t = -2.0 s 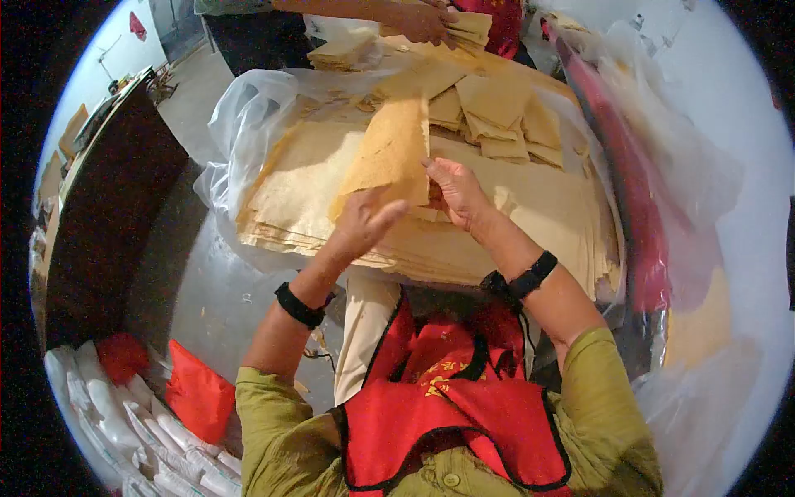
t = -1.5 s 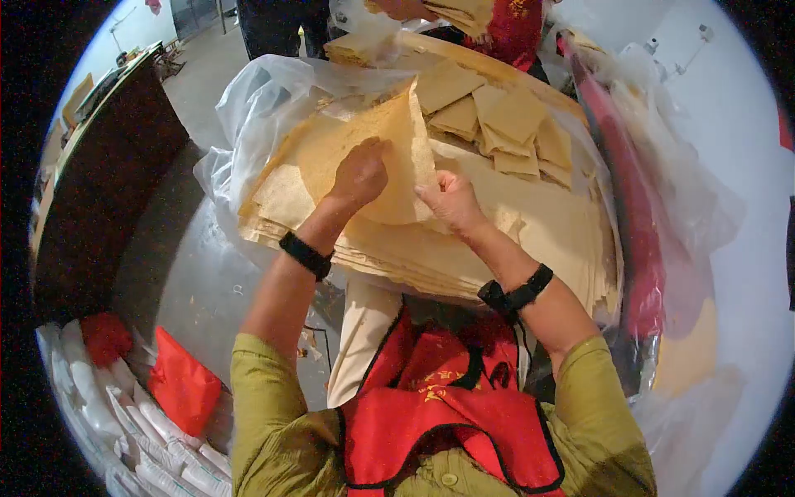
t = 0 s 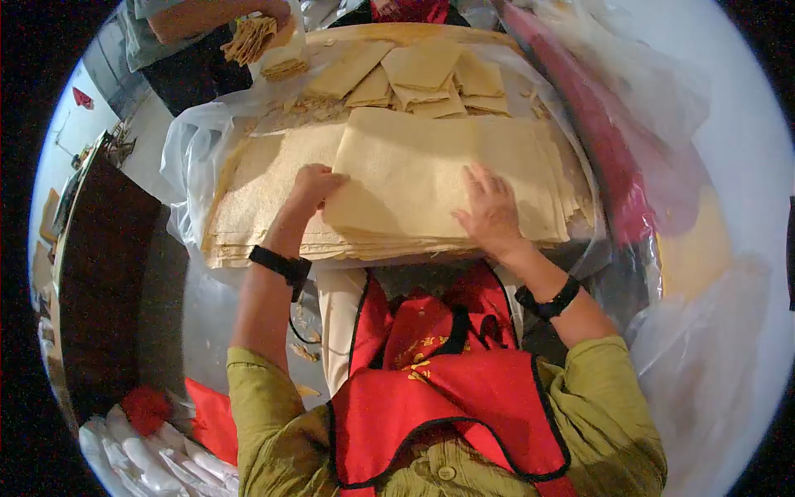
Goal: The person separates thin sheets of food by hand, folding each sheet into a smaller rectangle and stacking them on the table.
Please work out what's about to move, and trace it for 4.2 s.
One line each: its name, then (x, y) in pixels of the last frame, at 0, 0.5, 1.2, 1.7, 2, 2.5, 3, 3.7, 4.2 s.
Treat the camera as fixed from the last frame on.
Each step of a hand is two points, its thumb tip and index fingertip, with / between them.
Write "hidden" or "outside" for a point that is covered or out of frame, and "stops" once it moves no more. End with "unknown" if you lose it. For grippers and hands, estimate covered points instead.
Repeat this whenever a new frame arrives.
thin yellow tofu sheet: (416, 174) (434, 130) (617, 83) (401, 127) (378, 173) (386, 187) (343, 192) (295, 201) (298, 199)
left hand: (344, 180)/(336, 186) (350, 149)/(364, 161) (369, 159)/(366, 161) (313, 207)/(301, 210) (341, 251)/(342, 244) (279, 255)/(247, 242) (404, 264)/(370, 217) (284, 246)/(298, 245) (268, 216)/(267, 198)
right hand: (456, 211)/(468, 168) (459, 151)/(462, 152) (681, 42)/(681, 39) (382, 158)/(375, 144) (356, 224)/(351, 205) (500, 170)/(511, 157) (452, 169)/(464, 181) (319, 217)/(328, 175) (311, 216)/(313, 169)

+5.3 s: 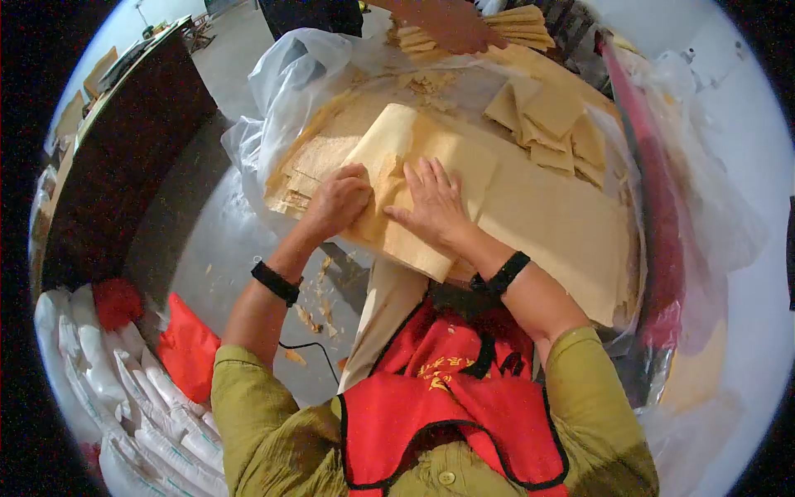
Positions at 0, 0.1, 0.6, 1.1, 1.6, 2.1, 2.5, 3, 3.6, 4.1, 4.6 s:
thin yellow tofu sheet: (412, 186) (413, 188) (408, 187) (420, 192) (441, 191) (445, 200) (444, 202) (464, 224) (462, 235) (452, 270) (474, 213)
small torn tofu sheet scrap: hidden hidden hidden hidden (516, 124) (516, 124) (516, 124) (452, 130) (462, 131) (568, 174) (535, 207)
left hand: (369, 202)/(368, 191) (364, 198)/(359, 180) (359, 173)/(337, 176) (384, 157)/(392, 169) (489, 210)/(478, 174) (493, 213)/(483, 186) (447, 177)/(434, 157) (460, 179)/(461, 180) (476, 214)/(478, 205) (478, 251)/(478, 245) (475, 167)/(480, 170)
right hand: (391, 212)/(412, 164) (392, 211)/(412, 162) (402, 202)/(417, 164) (426, 210)/(431, 177) (460, 198)/(457, 180) (514, 187)/(515, 171) (484, 201)/(490, 172) (494, 251)/(489, 237) (530, 269)/(524, 244) (572, 174)/(567, 173) (523, 283)/(516, 272)

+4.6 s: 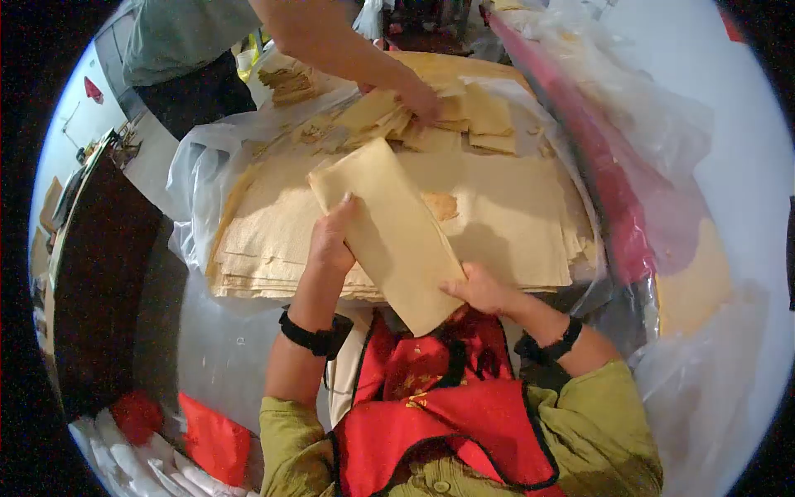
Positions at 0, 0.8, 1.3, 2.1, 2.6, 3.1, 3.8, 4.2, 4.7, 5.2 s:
thin yellow tofu sheet: (391, 234) (474, 115) stops
thin yellow tofu sheet: (460, 224) (460, 224) (382, 216) (404, 194) (438, 220) (438, 192) (387, 143) (422, 218) (404, 221) (387, 222)
left hand: (350, 198)/(360, 198) (259, 267)/(263, 263) (258, 223)/(257, 232) (395, 209)/(398, 183) (388, 232)/(367, 206) (393, 194)/(402, 196) (372, 238)/(383, 229) (359, 245)/(366, 240) (313, 247)/(317, 243) (342, 282)/(298, 257)
right hand: (441, 283)/(436, 274) (459, 198)/(457, 193) (437, 236)/(438, 225) (423, 302)/(420, 279) (452, 298)/(459, 264) (454, 237)/(454, 214) (417, 185)/(414, 176) (396, 320)/(383, 305) (511, 194)/(526, 184) (480, 218)/(483, 204)

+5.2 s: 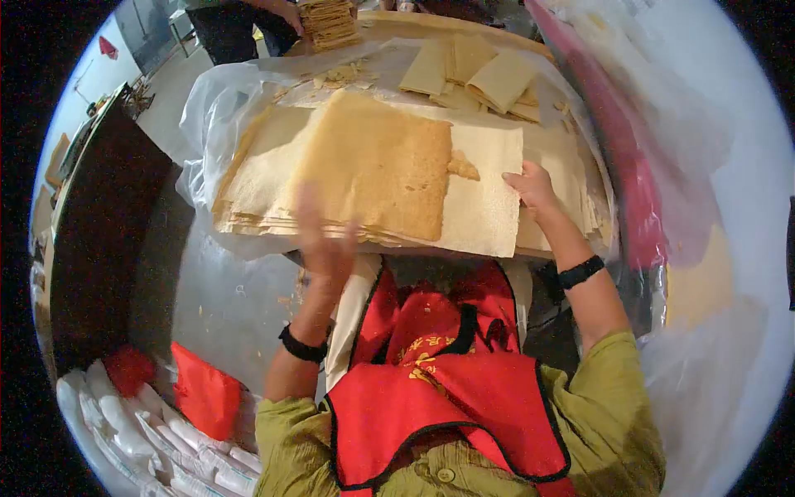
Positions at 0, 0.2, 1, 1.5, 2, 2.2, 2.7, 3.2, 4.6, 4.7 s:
thin yellow tofu sheet: (404, 174) (390, 172) (357, 163) (386, 164) (403, 165) (402, 165) (406, 175) (399, 186) hidden hidden
thin yellow tofu sheet: (432, 163) (432, 163) (432, 163) (432, 163) (432, 163) (432, 163) (432, 163) (432, 163) (517, 186) (504, 186)
left hand: (357, 218)/(315, 186) (444, 245)/(426, 192) (308, 180)/(304, 192) (365, 156)/(365, 140) (427, 198)/(417, 164) (426, 200)/(417, 169) (391, 164)/(385, 157) (356, 134)/(368, 142) (519, 201)/(517, 201) (524, 206)/(521, 207)
right hand: (502, 174)/(505, 162) (498, 155)/(491, 149) (363, 184)/(379, 146) (385, 191)/(392, 156) (424, 194)/(419, 176) (433, 145)/(440, 121) (428, 155)/(444, 137) (432, 230)/(430, 238) (587, 230)/(576, 225) (565, 242)/(562, 229)

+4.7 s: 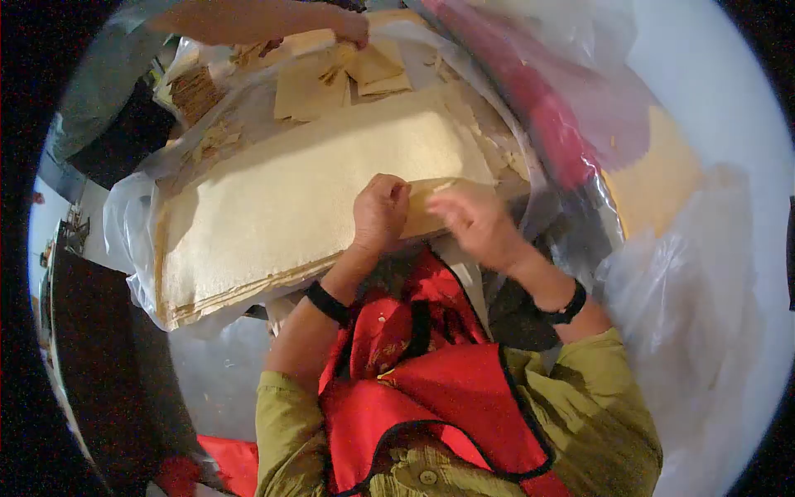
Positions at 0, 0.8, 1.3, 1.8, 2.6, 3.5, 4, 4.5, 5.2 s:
thin yellow tofu sheet: (329, 193) (317, 188) (300, 156) (275, 206) (273, 206) (267, 191) (321, 192) (335, 202) (345, 193)
left hand: (403, 186)/(401, 189) (360, 165)/(357, 162) (255, 190)/(259, 193) (247, 243)/(255, 250) (279, 230)/(280, 231) (276, 223)/(279, 217) (172, 229)/(201, 223) (229, 278)/(237, 286) (290, 281)/(302, 279)
right hand: (444, 209)/(437, 196) (417, 144)/(420, 136) (413, 158)/(415, 142) (336, 174)/(348, 155) (332, 160)/(332, 170) (275, 168)/(268, 161) (427, 150)/(419, 145) (385, 207)/(380, 167) (340, 248)/(336, 211)

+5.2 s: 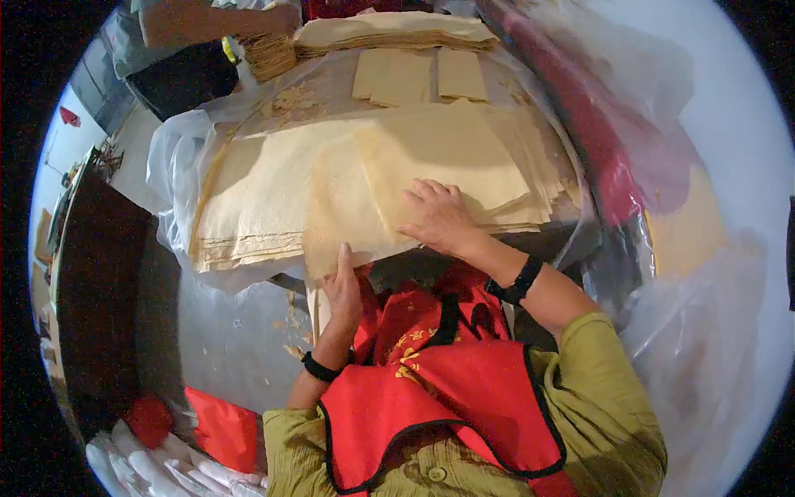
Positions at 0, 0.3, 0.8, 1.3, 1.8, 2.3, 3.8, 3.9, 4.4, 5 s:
thin yellow tofu sheet: (410, 180) (410, 180) (450, 155) (448, 156) (436, 164) (418, 185) (428, 169) (427, 169) (428, 178) (411, 56)
left hand: (348, 249)/(358, 250) (345, 242)/(346, 237) (449, 193)/(447, 174) (444, 203)/(429, 177) (392, 169)/(390, 172) (345, 225)/(337, 193) (419, 179)/(416, 151) (421, 182)/(420, 154) (390, 187)/(379, 155) (256, 224)/(254, 219)
right hand: (405, 228)/(409, 193) (399, 231)/(404, 198) (420, 218)/(419, 205) (453, 210)/(455, 188) (447, 230)/(451, 192) (477, 211)/(466, 197) (476, 151)/(481, 143) (468, 149)/(474, 130) (463, 169)/(473, 152) (446, 73)/(447, 69)

